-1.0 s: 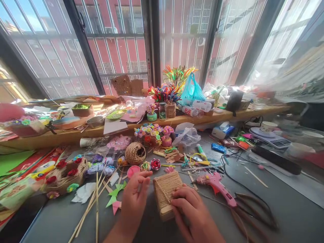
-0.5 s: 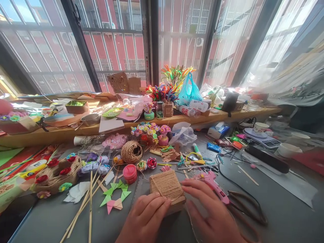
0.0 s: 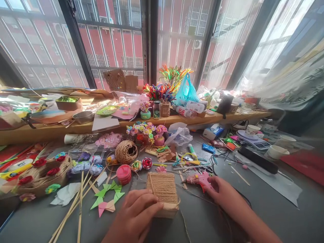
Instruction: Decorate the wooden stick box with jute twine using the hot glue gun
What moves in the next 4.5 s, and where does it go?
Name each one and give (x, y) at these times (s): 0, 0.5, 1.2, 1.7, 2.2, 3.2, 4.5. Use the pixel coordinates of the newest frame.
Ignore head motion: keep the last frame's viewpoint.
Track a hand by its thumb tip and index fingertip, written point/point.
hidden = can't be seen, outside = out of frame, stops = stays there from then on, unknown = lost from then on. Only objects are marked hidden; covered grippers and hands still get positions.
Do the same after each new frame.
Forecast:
pink hot glue gun: (204, 181) (218, 174) (179, 174) (175, 173) (175, 175) (181, 183) (185, 188)
jute twine strand: (171, 203) (169, 209) (155, 197) (157, 198) (156, 198) (157, 199) (159, 203)
left hand: (149, 209)/(163, 206) (149, 216)/(162, 206) (150, 205)/(157, 203) (153, 213)/(162, 210) (153, 214)/(163, 210) (154, 217)/(164, 211) (158, 215)/(166, 211)
right hand: (204, 187)/(206, 184) (210, 178)/(207, 182) (172, 181)/(173, 185) (166, 180)/(161, 178) (167, 182)/(161, 176) (171, 192)/(163, 187) (176, 199)/(167, 191)

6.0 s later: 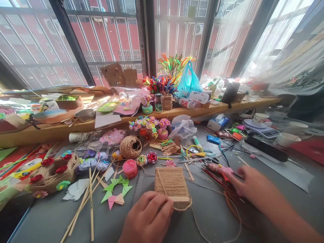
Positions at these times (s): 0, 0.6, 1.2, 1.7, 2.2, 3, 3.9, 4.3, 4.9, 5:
left hand: (167, 205)/(174, 205) (155, 198)/(159, 193) (159, 167)/(163, 168) (159, 169)/(164, 173) (160, 168)/(160, 175) (160, 170)/(159, 172) (163, 175)/(166, 168) (164, 183)/(166, 166) (152, 177)/(157, 168) (151, 185)/(156, 182)
right hand: (225, 171)/(235, 179) (171, 207)/(163, 205) (174, 210)/(167, 209) (171, 204)/(169, 213) (172, 204)/(165, 210) (171, 204)/(165, 211) (171, 205)/(166, 211) (173, 205)/(166, 212) stops

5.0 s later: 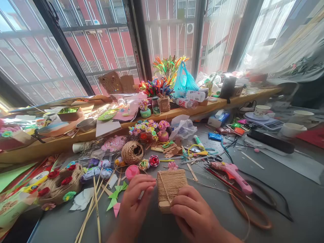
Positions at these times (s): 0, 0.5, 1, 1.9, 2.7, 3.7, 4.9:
pink hot glue gun: (232, 173) (232, 173) (232, 173) (232, 173) (231, 171) (238, 180) (198, 189)
jute twine strand: (170, 200) (170, 201) (169, 202) (172, 190) (175, 198) (184, 197) (169, 196)
left hand: (153, 189)/(158, 186) (163, 207)/(170, 197) (163, 208)/(169, 200) (163, 207)/(169, 195) (143, 174)/(145, 182) (179, 201)/(180, 201) (160, 187)/(164, 188)
right hand: (176, 211)/(170, 217) (176, 212)/(169, 216) (178, 211)/(172, 215) (177, 181)/(173, 183) (232, 176)/(232, 170) (238, 185)/(237, 187) (195, 196)/(186, 193)

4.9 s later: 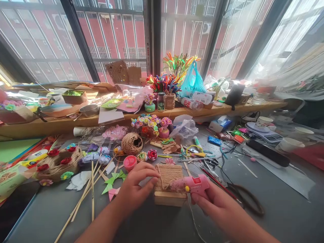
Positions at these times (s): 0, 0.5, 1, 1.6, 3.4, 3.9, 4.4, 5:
twine-wrapped wooden stick box: (170, 185) (171, 185) (170, 185) (170, 184) (170, 184) (170, 184) (169, 183) (167, 179)
pink hot glue gun: (195, 185) (194, 184) (196, 185) (203, 186) hidden (235, 169) (236, 166) (233, 164)
jute twine strand: (165, 188) (166, 185) (166, 186) (166, 188) (173, 190) stops
left hand: (157, 178)/(161, 180) (164, 182)/(164, 187) (163, 180)/(163, 186) (159, 181)/(163, 184) (136, 176)/(138, 178) (152, 188)/(153, 167) (162, 199)/(151, 161) (160, 193)/(148, 161)
right hand: (190, 191)/(181, 188) (189, 190)/(181, 185) (190, 191)/(180, 185) (197, 193)/(191, 190) unknown

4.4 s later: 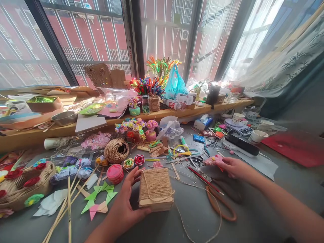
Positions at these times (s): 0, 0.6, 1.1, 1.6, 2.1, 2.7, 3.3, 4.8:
pink hot glue gun: (218, 162) (215, 160) (220, 163) (222, 163) (225, 164) stops
jute twine strand: (158, 200) (158, 200) (158, 200) (158, 200) (155, 197) (155, 197) (156, 190) (149, 178)
left hand: (149, 208)/(137, 169) (147, 202)/(134, 169) (147, 202)/(135, 169) (148, 203)/(137, 169) (146, 210)/(149, 191) (140, 204)/(142, 187) (144, 203)/(151, 192) (145, 202)/(152, 197)

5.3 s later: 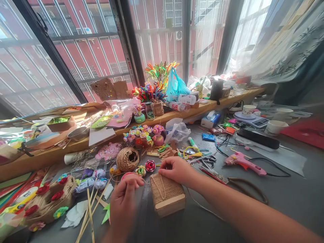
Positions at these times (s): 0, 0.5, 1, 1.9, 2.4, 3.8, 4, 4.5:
left hand: (136, 179)/(140, 186) (156, 185)/(155, 169) (154, 187)/(157, 169) (167, 180)/(160, 183) (166, 181)/(161, 183) (163, 180)/(159, 184) (163, 180)/(159, 183) (163, 177)/(163, 180)
right hand: (159, 173)/(160, 173) (159, 172)/(159, 174) (158, 172)/(160, 174) (165, 175)/(163, 177) (168, 206)/(162, 203) (169, 213)/(160, 213) (168, 218)/(161, 219) (220, 175)/(224, 179)

